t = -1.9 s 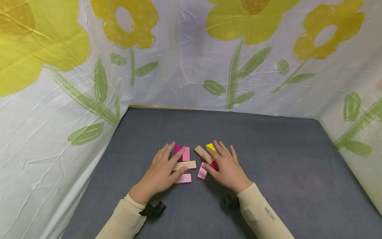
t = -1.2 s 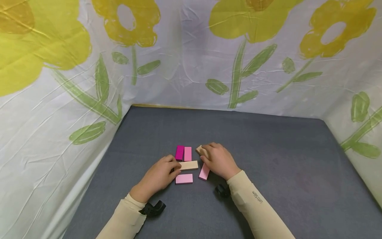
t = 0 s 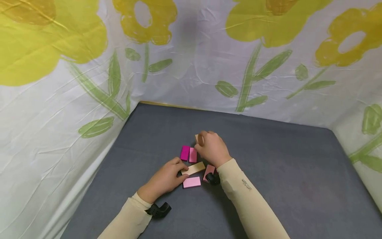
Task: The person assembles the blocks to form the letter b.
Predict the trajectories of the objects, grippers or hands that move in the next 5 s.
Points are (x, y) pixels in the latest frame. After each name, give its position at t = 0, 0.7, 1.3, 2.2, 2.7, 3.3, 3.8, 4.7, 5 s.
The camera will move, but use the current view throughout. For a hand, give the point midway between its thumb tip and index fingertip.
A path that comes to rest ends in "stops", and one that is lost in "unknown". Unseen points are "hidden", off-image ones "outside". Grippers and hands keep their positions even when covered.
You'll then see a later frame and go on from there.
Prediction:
long wooden block: (198, 139) (179, 141) (177, 141) (180, 144) (183, 143) stops
long wooden block: (193, 169) (190, 171) (189, 174) (188, 175) (186, 175) (176, 172) (173, 164) (180, 164) (181, 164)
left hand: (185, 173) (184, 180) (186, 178) (185, 179) (183, 179) (168, 176) (170, 168) (180, 170) (181, 170)
right hand: (194, 141) (176, 137) (174, 137) (177, 139) stops

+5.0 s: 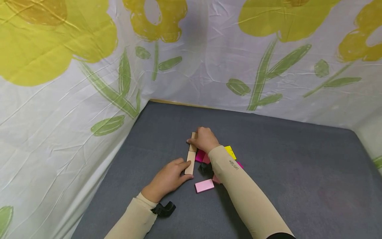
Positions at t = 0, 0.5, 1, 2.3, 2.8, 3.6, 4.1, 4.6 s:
light pink block: (204, 186) (204, 186) (204, 186) (207, 185) (206, 186) (198, 195) (190, 192) (187, 186)
pink block: (207, 159) (207, 159) (207, 159) hidden (208, 164) (212, 170) stops
left hand: (190, 170) (190, 170) (190, 170) (203, 188) (201, 192) (192, 197) (185, 195) (183, 190)
right hand: (188, 138) (188, 138) (188, 138) (196, 152) (198, 154) (202, 159) stops

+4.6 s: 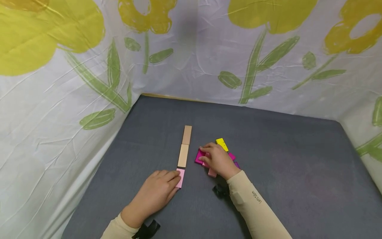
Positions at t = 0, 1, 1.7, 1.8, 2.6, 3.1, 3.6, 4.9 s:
magenta block: (199, 157) (199, 157) (199, 157) (209, 163) (208, 174) (202, 192) (191, 203) (179, 195)
pink block: (205, 163) (205, 165) (208, 167) (209, 167) stops
left hand: (176, 182) (179, 181) (196, 175) (199, 172) (199, 183) (193, 199) (184, 209) (177, 201)
right hand: (195, 154) (196, 156) (199, 161) (202, 162) (205, 164) stops

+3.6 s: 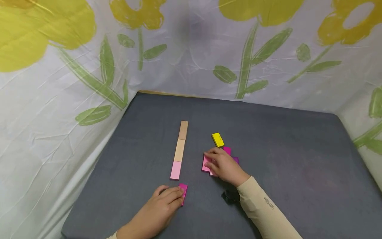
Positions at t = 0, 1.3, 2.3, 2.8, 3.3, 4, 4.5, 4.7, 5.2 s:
magenta block: (183, 193) (174, 188) stops
pink block: (206, 163) (206, 164) (206, 163) (206, 162) (204, 160) (195, 151) (191, 153) stops
left hand: (180, 201) (173, 194) (173, 156) (176, 136) (178, 139) unknown
right hand: (201, 159) (200, 159) (201, 167) (199, 167) (198, 164) (192, 155) (189, 155) stops

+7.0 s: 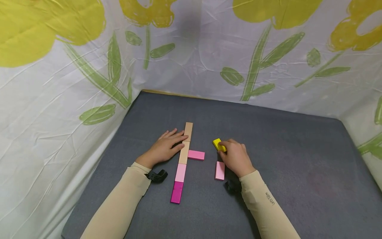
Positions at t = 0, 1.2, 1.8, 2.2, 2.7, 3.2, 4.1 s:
yellow block: (219, 145) (213, 158) stops
light pink block: (220, 171) (220, 171) (220, 171) (220, 171) (220, 171) (220, 171) (223, 178)
right hand: (215, 148) (209, 162) (209, 163) (209, 163) (209, 163) (208, 162) (218, 180)

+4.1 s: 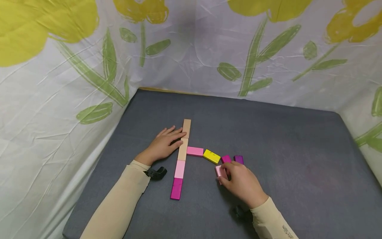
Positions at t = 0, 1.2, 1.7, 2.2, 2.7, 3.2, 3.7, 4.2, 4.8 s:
magenta block: (226, 160) (226, 160) (226, 160) (229, 161) (237, 168) (238, 183) (232, 194) (220, 192) (217, 190)
right hand: (218, 175) (217, 171) (217, 171) (225, 163) (232, 170) (232, 188) (228, 197) (221, 195) (217, 191)

